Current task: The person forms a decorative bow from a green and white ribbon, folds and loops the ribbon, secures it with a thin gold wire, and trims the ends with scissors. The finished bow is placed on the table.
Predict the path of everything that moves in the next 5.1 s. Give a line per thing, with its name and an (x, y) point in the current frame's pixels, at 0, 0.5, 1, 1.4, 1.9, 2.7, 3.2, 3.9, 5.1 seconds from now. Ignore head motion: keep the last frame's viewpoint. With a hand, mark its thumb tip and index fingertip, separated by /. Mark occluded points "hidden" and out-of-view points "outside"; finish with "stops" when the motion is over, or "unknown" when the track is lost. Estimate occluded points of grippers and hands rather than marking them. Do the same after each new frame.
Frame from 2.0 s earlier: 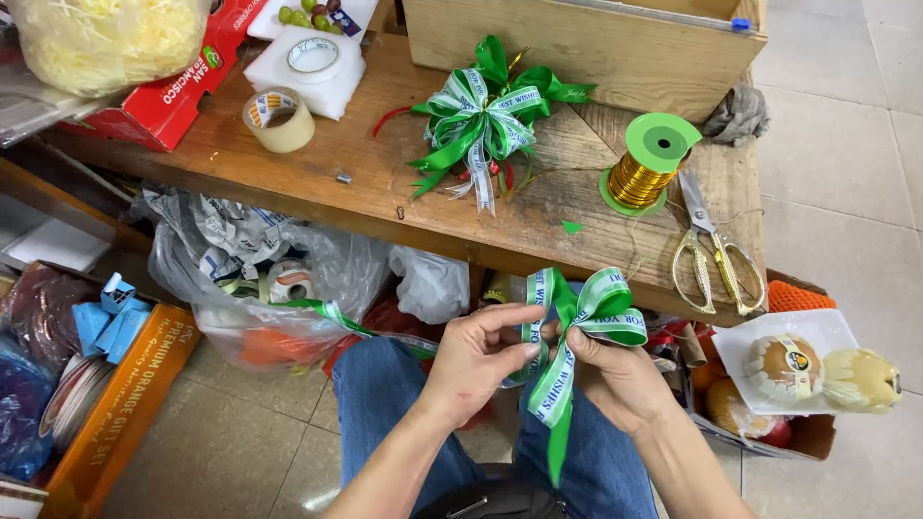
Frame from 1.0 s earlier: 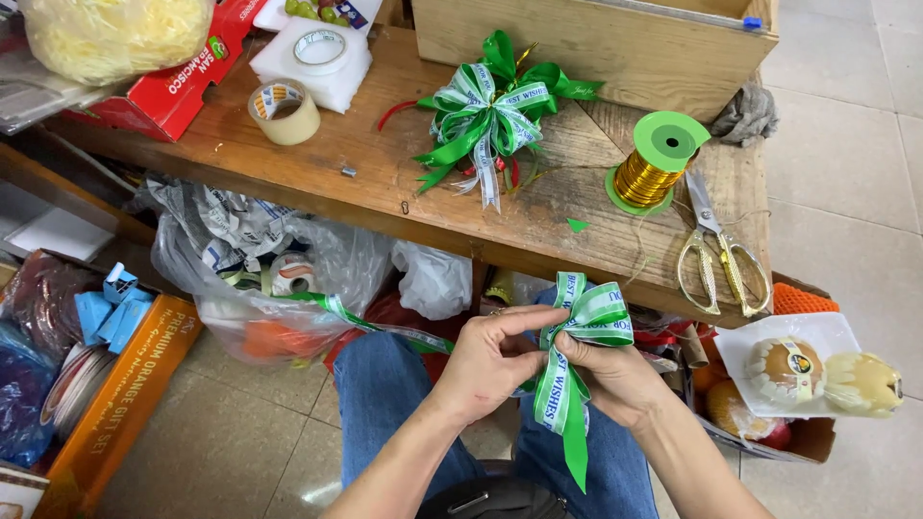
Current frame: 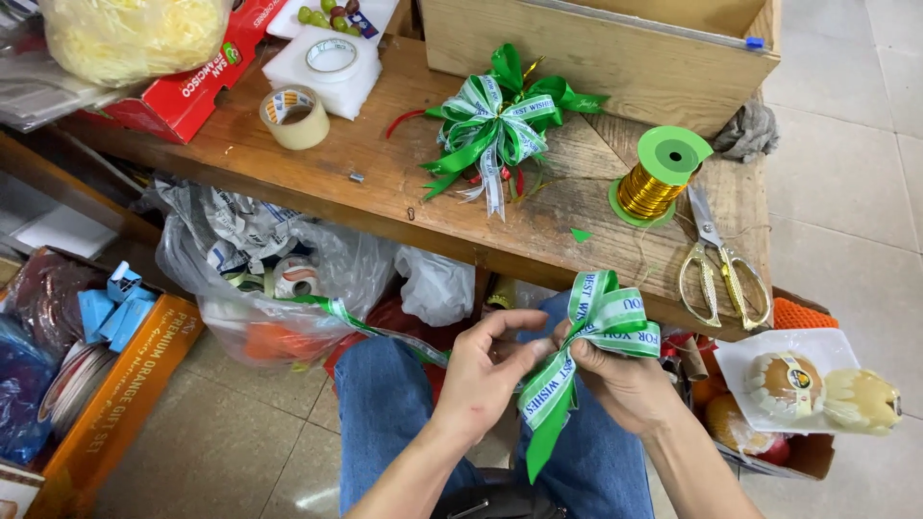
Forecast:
green and white ribbon bow with a long trailing end: (580, 336) (575, 350) (577, 347) (591, 366) (572, 382) (565, 364) (604, 318) (758, 344) (628, 374)
left hand: (548, 346)/(547, 324) (549, 338)/(543, 339) (549, 331)/(545, 335) (558, 335)/(560, 336) (557, 333)/(550, 328) (558, 279)/(568, 304) (557, 317)/(560, 319) (527, 325)/(532, 312) (541, 326)/(523, 320)
right hand: (575, 344)/(564, 330) (568, 355)/(559, 353) (574, 355)/(566, 338) (583, 376)/(574, 376) (571, 393)/(553, 368) (560, 362)/(546, 357) (603, 317)/(581, 317) (777, 341)/(758, 333) (617, 384)/(600, 359)

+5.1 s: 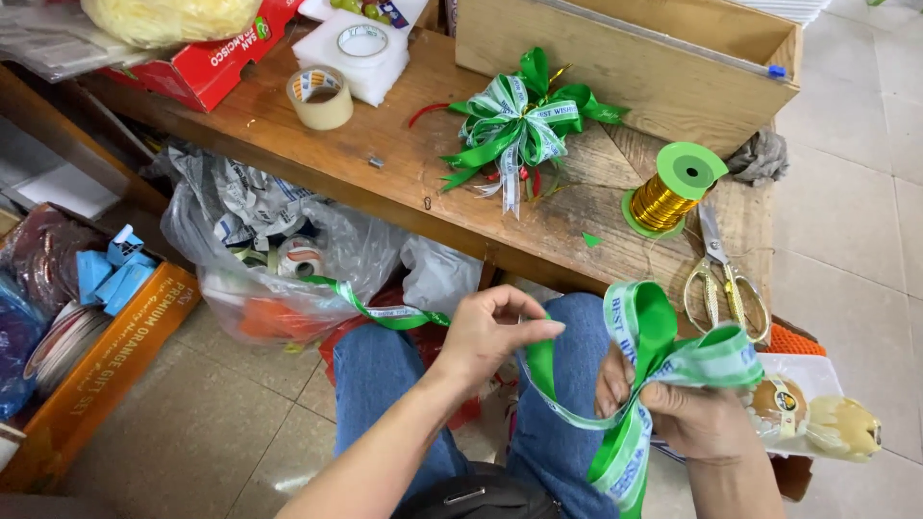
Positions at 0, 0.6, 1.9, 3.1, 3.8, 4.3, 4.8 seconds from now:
green and white ribbon bow with a long trailing end: (646, 381) (607, 421) (633, 461) (586, 393) (587, 387) (579, 389) (577, 389)
left hand: (560, 328)/(541, 320) (525, 360)/(523, 350) (535, 400)/(525, 391) (536, 398)/(550, 369) stops
right hand: (642, 388)/(622, 363) (587, 434)/(580, 417) (620, 494)/(608, 453) (586, 394)/(566, 374) (588, 390)/(569, 379) (583, 390)/(565, 354) (581, 390)/(564, 348)

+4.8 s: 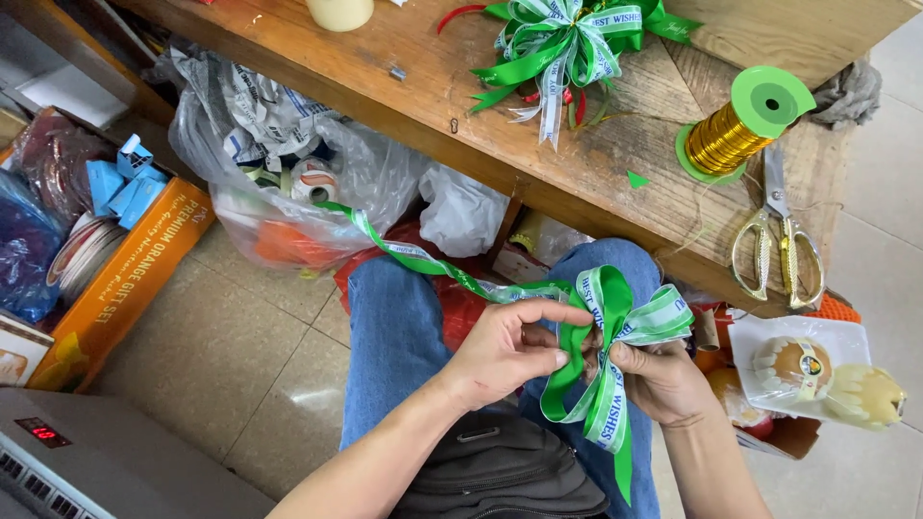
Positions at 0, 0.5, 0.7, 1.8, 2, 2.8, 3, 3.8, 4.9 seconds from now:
green and white ribbon bow with a long trailing end: (609, 347) (597, 342) (592, 340) (588, 336) (591, 336) (592, 338) (595, 338) (593, 351) (766, 296)
left hand: (567, 357)/(589, 323) (555, 352)/(585, 320) (551, 347)/(583, 318) (552, 351)/(584, 315) (556, 351)/(583, 311) (563, 349)/(591, 309) (566, 352)/(594, 308) (562, 364)/(585, 316) (757, 218)/(773, 216)
right hand: (611, 349)/(596, 302) (599, 346)/(586, 317) (593, 343)/(583, 317) (586, 342)/(583, 319) (591, 341)/(584, 309) (586, 339)/(582, 314) (596, 341)/(587, 307) (585, 355)/(581, 326) (747, 296)/(745, 280)

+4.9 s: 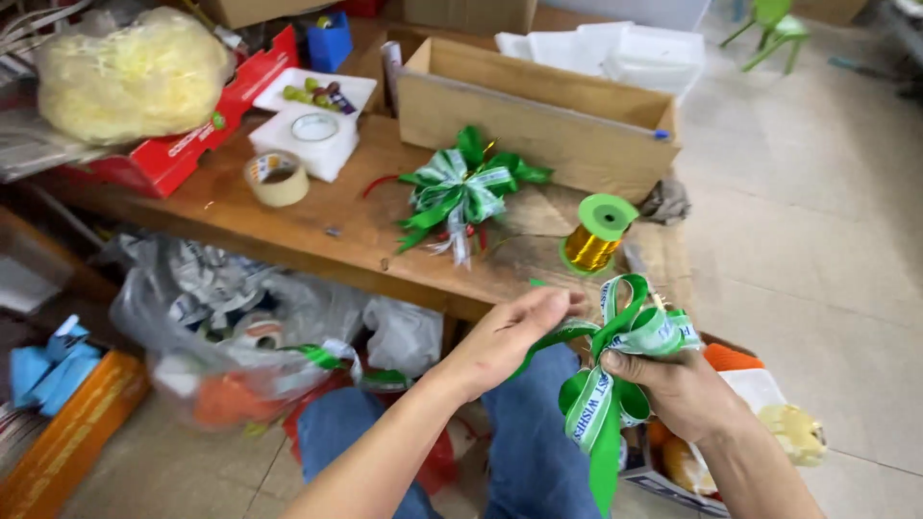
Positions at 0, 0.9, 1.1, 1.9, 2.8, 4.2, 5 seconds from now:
green and white ribbon bow with a long trailing end: (606, 353) (522, 396) (519, 398) (524, 397) (606, 435) (588, 404) (561, 401)
left hand: (564, 302)/(588, 298) (510, 400)/(506, 401) (508, 396)/(504, 397) (508, 393)/(511, 394) (577, 400)/(582, 397) (527, 386)/(523, 380) (521, 403)/(515, 397)
right hand: (603, 356)/(602, 346) (517, 397)/(513, 386) (525, 395)/(511, 392) (527, 399)/(519, 388) (607, 437)/(599, 444) (588, 409)/(575, 392) (567, 406)/(556, 384)

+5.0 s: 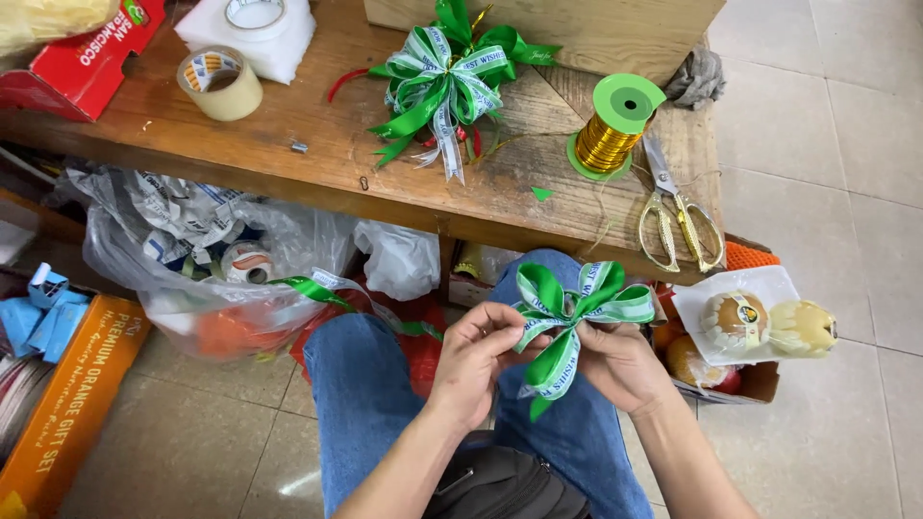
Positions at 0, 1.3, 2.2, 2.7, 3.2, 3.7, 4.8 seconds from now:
green and white ribbon bow with a long trailing end: (571, 321) (545, 321) (538, 325) (531, 332) (523, 326) (509, 327) (511, 327)
left hand: (526, 328)/(520, 322) (536, 321)/(524, 303) (529, 326)/(532, 315) (532, 337)/(525, 327) (522, 323)/(518, 321) (507, 324)/(506, 325) (511, 324)/(514, 329)
right hand: (577, 325)/(564, 302) (547, 318)/(530, 307) (533, 323)/(534, 300) (525, 325)/(529, 318) (523, 321)/(528, 323) (558, 303)/(559, 289) (552, 263)/(548, 242)

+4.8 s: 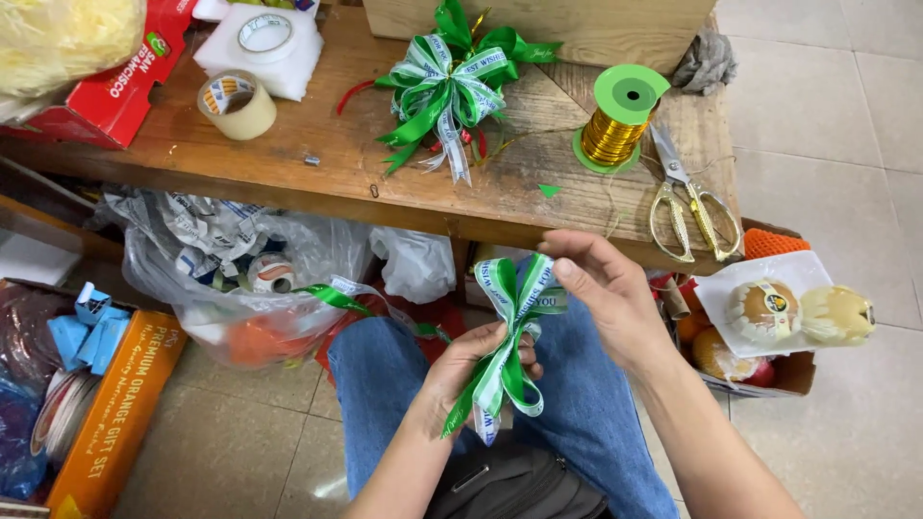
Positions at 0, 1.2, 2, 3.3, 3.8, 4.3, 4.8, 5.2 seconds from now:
green and white ribbon bow with a long trailing end: (513, 329) (520, 329) (524, 324) (503, 330) (504, 340) (502, 343) stops
left hand: (515, 326)/(519, 330) (517, 327)/(516, 327) (517, 332)/(520, 319) (494, 341)/(495, 336) (491, 357)/(490, 340) (490, 359)/(487, 342) (488, 358)/(487, 342) (497, 362)/(493, 344)
right hand: (549, 264)/(546, 243) (524, 334)/(519, 328) (525, 329)/(521, 319) (526, 336)/(517, 319) (511, 347)/(515, 333) (516, 342)/(513, 333) (513, 359)/(508, 342) (510, 352)/(500, 348)

